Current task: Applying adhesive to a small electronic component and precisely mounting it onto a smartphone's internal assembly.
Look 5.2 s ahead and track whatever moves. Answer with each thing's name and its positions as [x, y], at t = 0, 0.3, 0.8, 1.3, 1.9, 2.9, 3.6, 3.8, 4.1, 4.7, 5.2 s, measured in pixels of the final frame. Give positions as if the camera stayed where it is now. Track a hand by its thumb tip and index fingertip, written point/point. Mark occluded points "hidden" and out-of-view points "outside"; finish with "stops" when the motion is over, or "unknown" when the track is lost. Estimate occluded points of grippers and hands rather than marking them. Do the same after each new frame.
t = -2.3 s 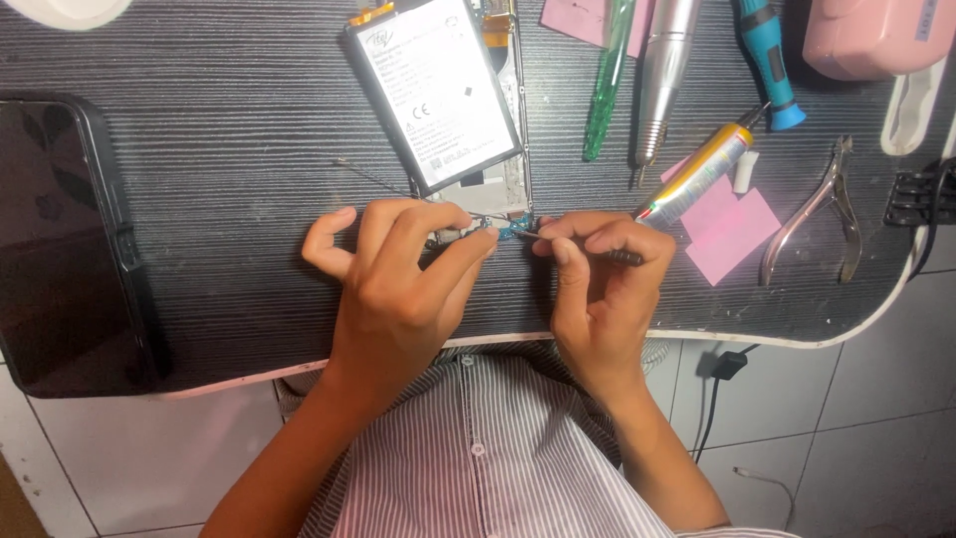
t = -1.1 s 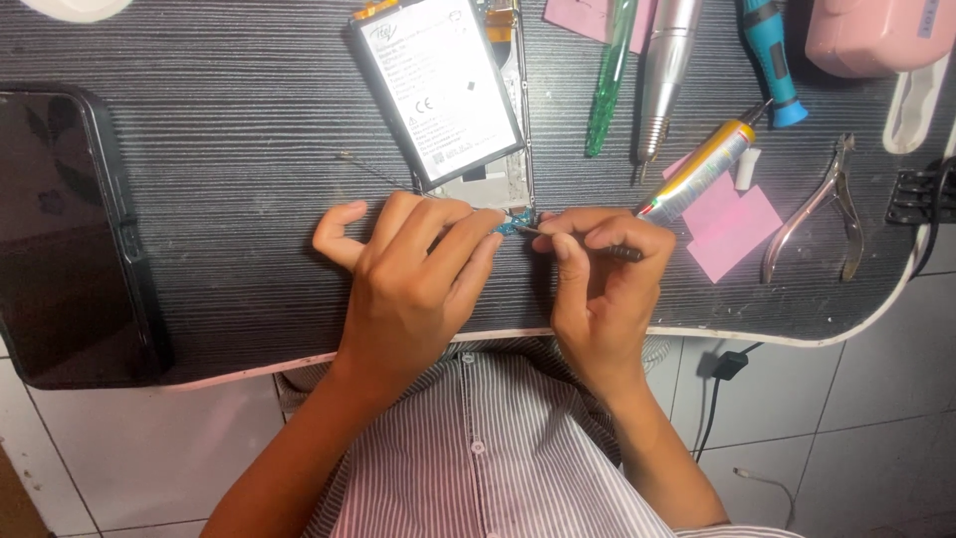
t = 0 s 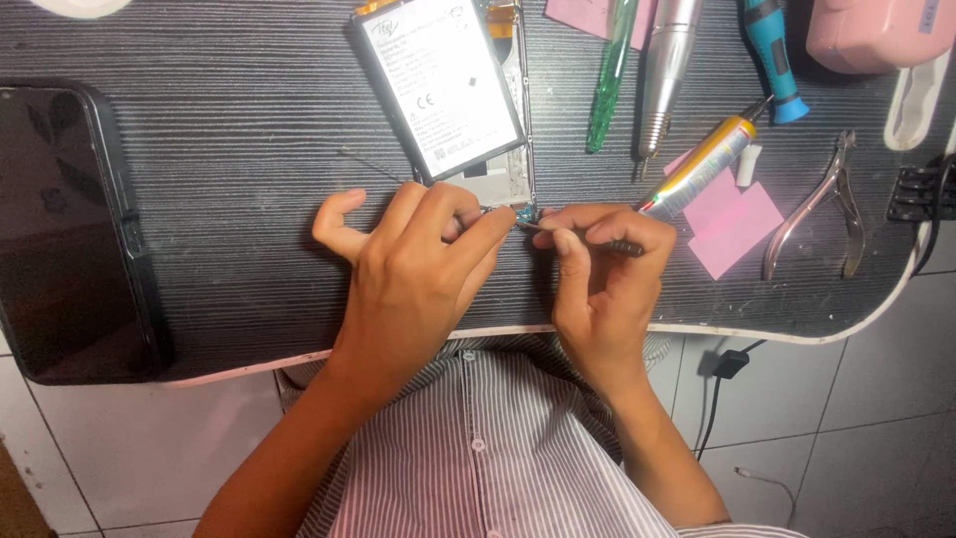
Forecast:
opened smartphone with white battery: [457, 99] [458, 96] [452, 95] [456, 94] [453, 101] [446, 106] [392, 215] [382, 218] stops
small black screwdriver: [583, 238] [584, 239] [602, 194] [596, 210] stops
left hand: [488, 215]/[503, 226] [492, 209]/[503, 223] [493, 216]/[502, 223] [491, 229]/[498, 231] [390, 263]/[484, 209] [408, 244]/[456, 243] [520, 277]/[517, 269] [506, 267]/[520, 228] [500, 249]/[504, 202] [505, 221]/[512, 197] [501, 219]/[509, 200]
right hand: [570, 233]/[599, 236] [570, 233]/[600, 236] [580, 250]/[555, 230] [563, 239]/[536, 223] [450, 255]/[529, 241] [533, 252]/[531, 234] [540, 199]/[519, 183] [530, 195]/[522, 183] [529, 193]/[517, 176] [530, 185]/[519, 178] [501, 261]/[546, 190]

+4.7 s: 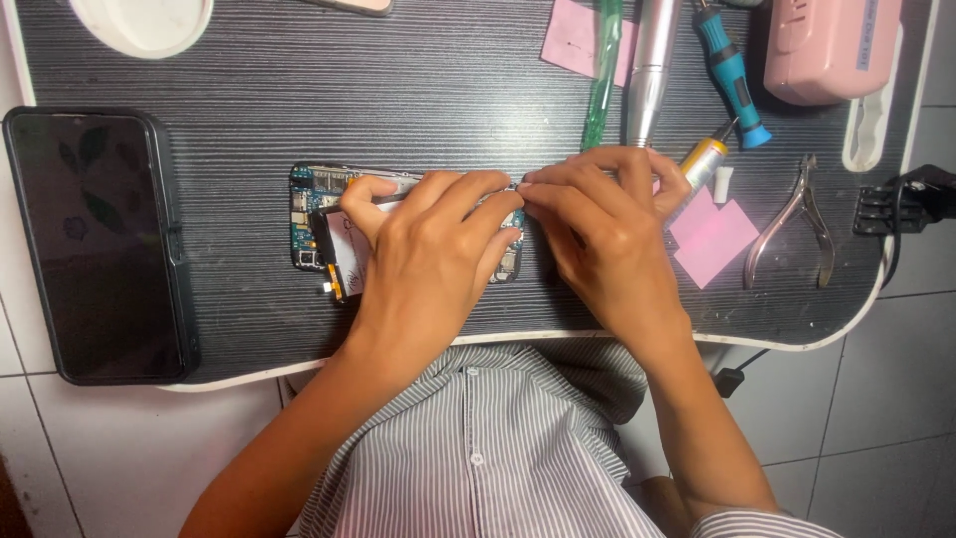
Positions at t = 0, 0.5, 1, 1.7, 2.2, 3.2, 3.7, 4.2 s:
yellow and silver glue tube: [693, 172] [693, 172] [693, 172] [693, 172] [695, 211] [588, 237] [569, 224] [570, 220]
right hand: [534, 195]/[524, 189] [509, 262]/[548, 198] [514, 228]/[549, 188] [710, 180]/[678, 164] [716, 205]/[696, 173] [569, 238]/[556, 222] [543, 224]/[524, 213] [551, 228]/[526, 211]

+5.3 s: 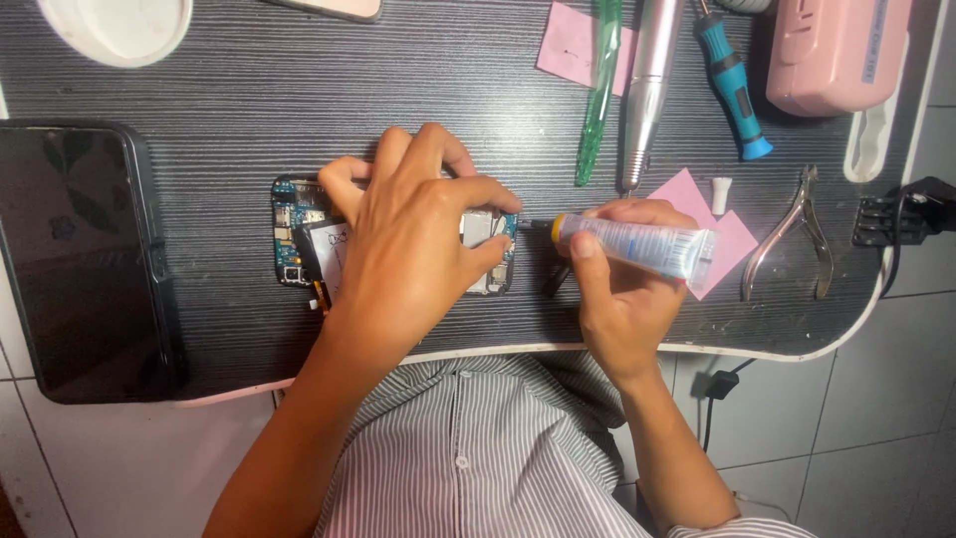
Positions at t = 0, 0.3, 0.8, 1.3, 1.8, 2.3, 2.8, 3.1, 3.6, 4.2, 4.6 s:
yellow and silver glue tube: [630, 245] [625, 243] [626, 239] [615, 252] [592, 235] [642, 245] [622, 230] [613, 226] stops
right hand: [582, 230]/[620, 219] [577, 231]/[613, 219] [579, 226]/[615, 214] [590, 250]/[579, 232] [568, 238]/[558, 233] [618, 266]/[638, 220] [606, 215]/[602, 212] [591, 214]/[581, 215] [593, 214]/[580, 218] [593, 216]/[586, 212] [594, 218]/[590, 212]

